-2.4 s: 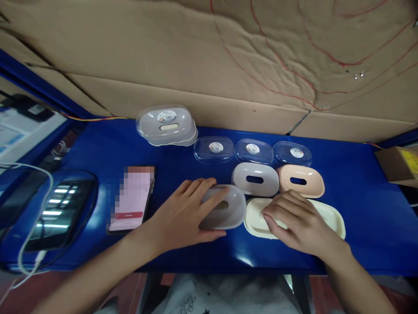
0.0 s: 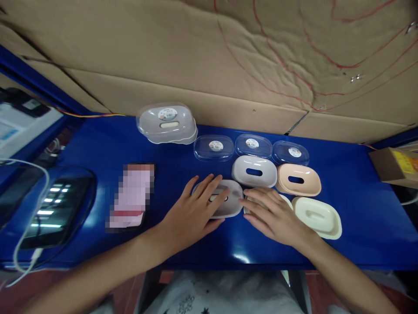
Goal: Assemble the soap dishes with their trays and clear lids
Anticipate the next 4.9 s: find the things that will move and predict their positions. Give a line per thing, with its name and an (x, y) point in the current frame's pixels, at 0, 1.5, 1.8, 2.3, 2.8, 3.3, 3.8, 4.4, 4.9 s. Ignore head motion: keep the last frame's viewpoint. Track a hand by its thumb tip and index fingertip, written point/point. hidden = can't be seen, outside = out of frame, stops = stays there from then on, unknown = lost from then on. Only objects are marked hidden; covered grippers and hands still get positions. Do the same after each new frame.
gray slotted soap tray: (219, 199) (210, 188) (210, 189) (214, 192) (212, 192) (214, 184) (215, 151) stops
gray slotted soap tray: (254, 172) (254, 172) (254, 172) (254, 172) (254, 172) (254, 172) (254, 172) (259, 171) (257, 190)
clear lid with sticker: (214, 147) (210, 184) (210, 185) (214, 188) (212, 190) (214, 181) (215, 148) stops
cream soap dish base: (268, 210) (268, 210) (268, 210) (268, 210) (268, 210) (268, 210) (268, 210) (261, 207) (244, 210)
left hand: (220, 214)/(228, 192) (209, 203)/(214, 164) (211, 206)/(215, 164) (208, 204)/(216, 169) (207, 204)/(216, 169) (210, 197)/(218, 166) (217, 197)/(227, 175) (232, 237)/(245, 220) (227, 222)/(227, 215)
right hand: (247, 216)/(240, 203) (214, 203)/(207, 177) (214, 204)/(208, 180) (216, 207)/(210, 182) (219, 209)/(209, 183) (216, 202)/(211, 178) (225, 165)/(212, 155) (260, 188)/(258, 168) (259, 210)/(260, 176)

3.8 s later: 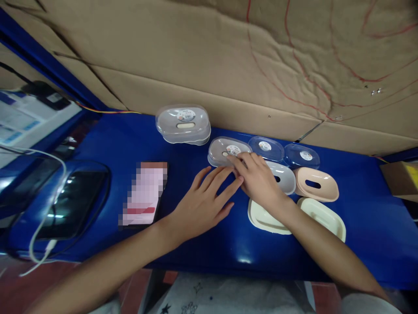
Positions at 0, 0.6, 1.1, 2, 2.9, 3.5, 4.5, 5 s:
gray slotted soap tray: (277, 178) (274, 177) (272, 196) (250, 213) (247, 204) (248, 211) (247, 209) (266, 193)
clear lid with sticker: (266, 148) (266, 148) (266, 148) (266, 148) (251, 203) (248, 207) (247, 206) (267, 189)
cream soap dish base: (272, 215) (273, 213) (256, 215) hidden hidden hidden hidden hidden
left hand: (230, 200)/(242, 179) (242, 242)/(256, 225) (237, 226)/(237, 219) (237, 232)/(248, 200) (236, 225)/(240, 173) (239, 232)/(250, 187) (241, 229)/(252, 189) (243, 224)/(252, 192)
right hand: (238, 169)/(226, 158) (271, 194)/(270, 174) (271, 217)/(273, 182) (267, 182)/(273, 158) (260, 225)/(256, 201) (256, 228)/(250, 202) (255, 229)/(248, 203) (274, 210)/(271, 187)

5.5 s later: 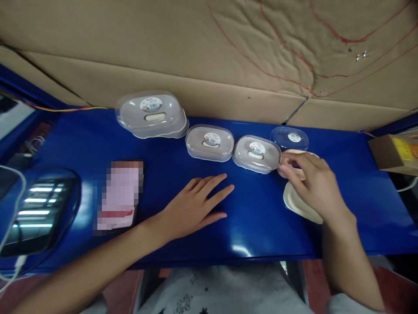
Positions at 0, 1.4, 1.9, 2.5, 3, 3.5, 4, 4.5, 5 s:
peach slotted soap tray: (297, 163) (301, 182) (241, 211) (237, 212) (239, 213) (239, 211) (239, 206) (238, 206) (249, 200)
clear lid with sticker: (289, 138) (289, 138) (289, 138) (289, 138) (298, 157) (297, 180) (251, 206) (240, 203) (250, 197)
cream soap dish base: (305, 201) (243, 208) hidden hidden hidden hidden hidden hidden hidden
left hand: (225, 213)/(232, 187) (225, 225)/(237, 206) (226, 230)/(237, 190) (223, 234)/(236, 198) (223, 235)/(236, 199) (226, 234)/(236, 187) (227, 226)/(233, 179) (229, 228)/(232, 181) (228, 224)/(235, 186)
right hand: (280, 169)/(279, 156) (299, 198)/(303, 167) (242, 232)/(237, 196) (293, 173)/(282, 159) (285, 166)/(287, 146) (289, 191)/(289, 166) (252, 229)/(241, 201) (237, 229)/(229, 199) (248, 218)/(240, 191)

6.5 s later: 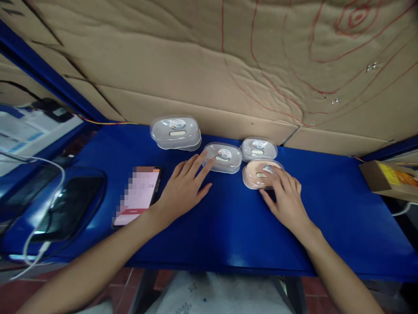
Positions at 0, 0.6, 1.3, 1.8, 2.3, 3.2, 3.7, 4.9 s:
gray slotted soap tray: (221, 159) (219, 188) (228, 219) (226, 225) (228, 226) (227, 209) (223, 195) (226, 203)
clear lid with sticker: (222, 155) (219, 184) (221, 183) (216, 180) (217, 154) stops
cream soap dish base: hidden hidden hidden hidden hidden (237, 225) (241, 228) (246, 232)
left hand: (209, 181)/(216, 160) (219, 203)/(225, 182) (223, 203)/(224, 179) (222, 196)/(221, 176) (223, 257)/(245, 214) (223, 230)/(233, 197) (224, 213)/(228, 185) (226, 220)/(229, 194)
right hand: (265, 189)/(263, 172) (249, 215)/(240, 197) (243, 231)/(241, 195) (238, 252)/(231, 218) (238, 250)/(233, 214) (251, 240)/(244, 195) (250, 243)/(243, 194) (254, 237)/(242, 211)

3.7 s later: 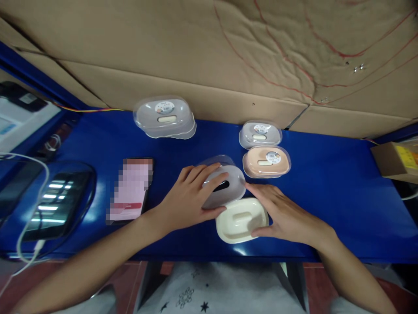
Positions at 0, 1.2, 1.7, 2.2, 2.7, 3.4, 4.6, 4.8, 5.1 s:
gray slotted soap tray: (221, 186) (225, 195) (217, 175) (213, 167) stops
peach slotted soap tray: (266, 162) (266, 162) (266, 162) (264, 168) (261, 178) (259, 184) (259, 195) (263, 199) (262, 198)
clear lid with sticker: (268, 160) (268, 160) (268, 160) (266, 167) (267, 177) (273, 174) (268, 165) stops
cream soap dish base: (242, 220) (248, 222) (230, 213) (219, 204) (218, 203) (218, 204) (212, 215) stops
left hand: (223, 205)/(227, 175) (226, 212)/(228, 185) (225, 205)/(230, 181) (215, 202)/(229, 187) (223, 203)/(234, 188) (224, 211)/(236, 201) (227, 222)/(238, 208) (226, 223)/(237, 208) (225, 217)/(236, 204)
right hand: (252, 233)/(244, 185) (256, 227)/(243, 202) (244, 215)/(237, 198) (265, 186)/(264, 164) (261, 196)/(269, 163) (266, 193)/(272, 160) (267, 178)/(268, 156) (271, 178)/(265, 162) (256, 210)/(252, 180)

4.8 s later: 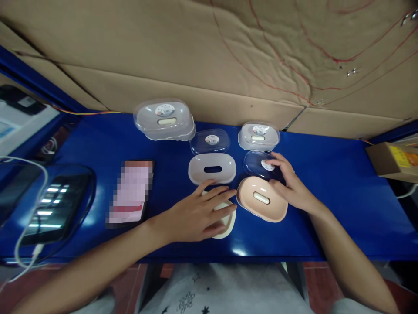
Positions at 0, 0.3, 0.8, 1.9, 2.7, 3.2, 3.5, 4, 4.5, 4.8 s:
peach slotted soap tray: (262, 199) (261, 198) (261, 204) (258, 224) (261, 190) stops
clear lid with sticker: (259, 133) (259, 133) (259, 133) (259, 133) (259, 133) (259, 133) (259, 133) (255, 132) (269, 133) (253, 131)
cream soap dish base: (212, 216) (211, 215) (209, 208) stops
cream soap dish base: hidden hidden hidden (254, 237) (255, 240) (259, 235) (260, 231) stops
left hand: (226, 224)/(236, 209) (225, 218)/(236, 205) (228, 219)/(240, 200) (242, 255)/(244, 191) (240, 262)/(245, 226) (242, 259)/(249, 223) (245, 251)/(248, 218) stops
right hand: (270, 178)/(264, 163) (256, 211)/(251, 180) (261, 221)/(249, 200) (260, 252)/(249, 224) (261, 209)/(252, 194) (262, 207)/(252, 189) (276, 165)/(277, 145) (259, 149)/(269, 118) (273, 150)/(282, 124) (255, 150)/(261, 118)

